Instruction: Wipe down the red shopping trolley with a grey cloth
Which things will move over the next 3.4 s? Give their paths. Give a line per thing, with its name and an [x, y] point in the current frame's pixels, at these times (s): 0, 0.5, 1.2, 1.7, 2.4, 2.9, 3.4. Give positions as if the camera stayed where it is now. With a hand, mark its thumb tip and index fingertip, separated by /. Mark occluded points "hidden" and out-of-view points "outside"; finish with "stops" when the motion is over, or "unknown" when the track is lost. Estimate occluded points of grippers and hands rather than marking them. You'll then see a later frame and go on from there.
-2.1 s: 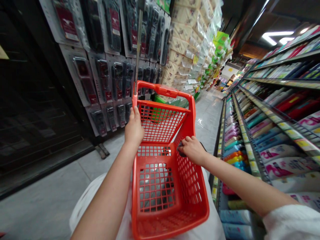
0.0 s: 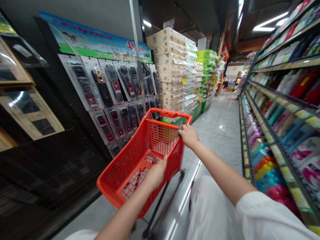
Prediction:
red shopping trolley: [147, 160] [146, 162] [140, 168] [140, 166] [145, 163] [146, 161] [147, 160]
grey cloth: [181, 129] [175, 139] [187, 128] [183, 126] [185, 127] [191, 126] [190, 130]
left hand: [159, 170]/[167, 155] [145, 178]/[160, 161] [159, 166]/[159, 167] [158, 166]/[155, 171] [162, 164]/[158, 169] [165, 156]/[164, 163] [167, 154]/[165, 161]
right hand: [179, 135]/[178, 135] [174, 140]/[177, 140] [185, 133]/[185, 131] [178, 130]/[181, 126] [186, 130]/[187, 127] [191, 118]/[188, 118] [190, 130]/[195, 124]

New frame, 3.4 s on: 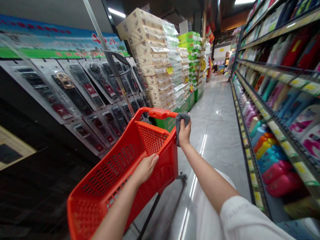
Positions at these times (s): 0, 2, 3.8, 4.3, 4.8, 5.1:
red shopping trolley: [137, 168] [136, 169] [136, 165] [136, 164] [135, 162] [138, 162]
grey cloth: [182, 124] [172, 151] [173, 153] [172, 163] [172, 153] [172, 146]
left hand: [159, 157]/[159, 164] [159, 150]/[163, 153] [157, 146]/[161, 149] [158, 146]/[161, 150] [152, 156]/[155, 152] [157, 162]/[159, 155]
right hand: [181, 124]/[186, 116] [175, 140]/[175, 136] [173, 144]/[175, 138] [173, 152]/[173, 148] unknown

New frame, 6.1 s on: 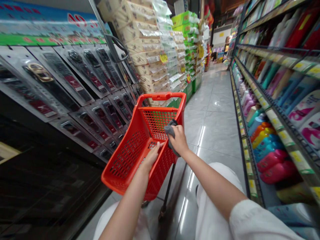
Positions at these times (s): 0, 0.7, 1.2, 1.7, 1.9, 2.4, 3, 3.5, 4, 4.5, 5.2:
grey cloth: [170, 132] [165, 136] [167, 135] [166, 136] [170, 128] [152, 171] [167, 129] [168, 129] [164, 141] [167, 131] [165, 143]
right hand: [169, 133]/[168, 128] [164, 141]/[160, 136] [166, 134]/[165, 129] [167, 133]/[164, 126] [169, 129]/[169, 118] [156, 172]/[147, 162] [169, 133]/[167, 123] [169, 134]/[167, 123] [167, 145]/[161, 136] [170, 136]/[166, 124] [166, 147]/[161, 142]

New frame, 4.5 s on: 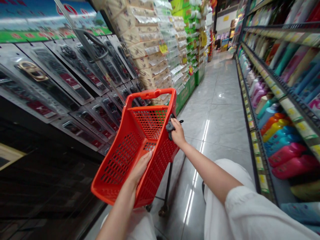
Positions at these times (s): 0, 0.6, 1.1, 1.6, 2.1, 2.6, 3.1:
grey cloth: [170, 127] [168, 139] [177, 130] [171, 119] [175, 135] hidden hidden
left hand: [154, 151]/[160, 149] [153, 151]/[158, 148] [155, 147]/[156, 142] [157, 147]/[160, 142] [157, 147]/[161, 143] [156, 147]/[158, 143] [157, 144]/[160, 142]
right hand: [173, 132]/[168, 120] [170, 143]/[164, 138] [178, 127]/[181, 119] [170, 123]/[170, 114] [175, 134]/[173, 128] unknown

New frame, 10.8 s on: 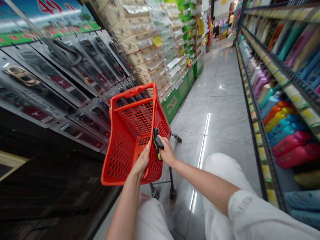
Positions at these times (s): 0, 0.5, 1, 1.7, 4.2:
red shopping trolley: [138, 139] [142, 137] [146, 132] [146, 132] [147, 129]
grey cloth: [158, 141] [162, 139] [163, 147] [160, 148] [168, 153]
left hand: [151, 144]/[154, 140] [156, 144]/[160, 139] [159, 138]/[163, 135] [151, 136]/[165, 135] [161, 133]/[167, 134]
right hand: [161, 151]/[157, 137] [165, 148]/[161, 134] [166, 150]/[159, 139] [167, 149]/[156, 143] [169, 153]/[164, 144]

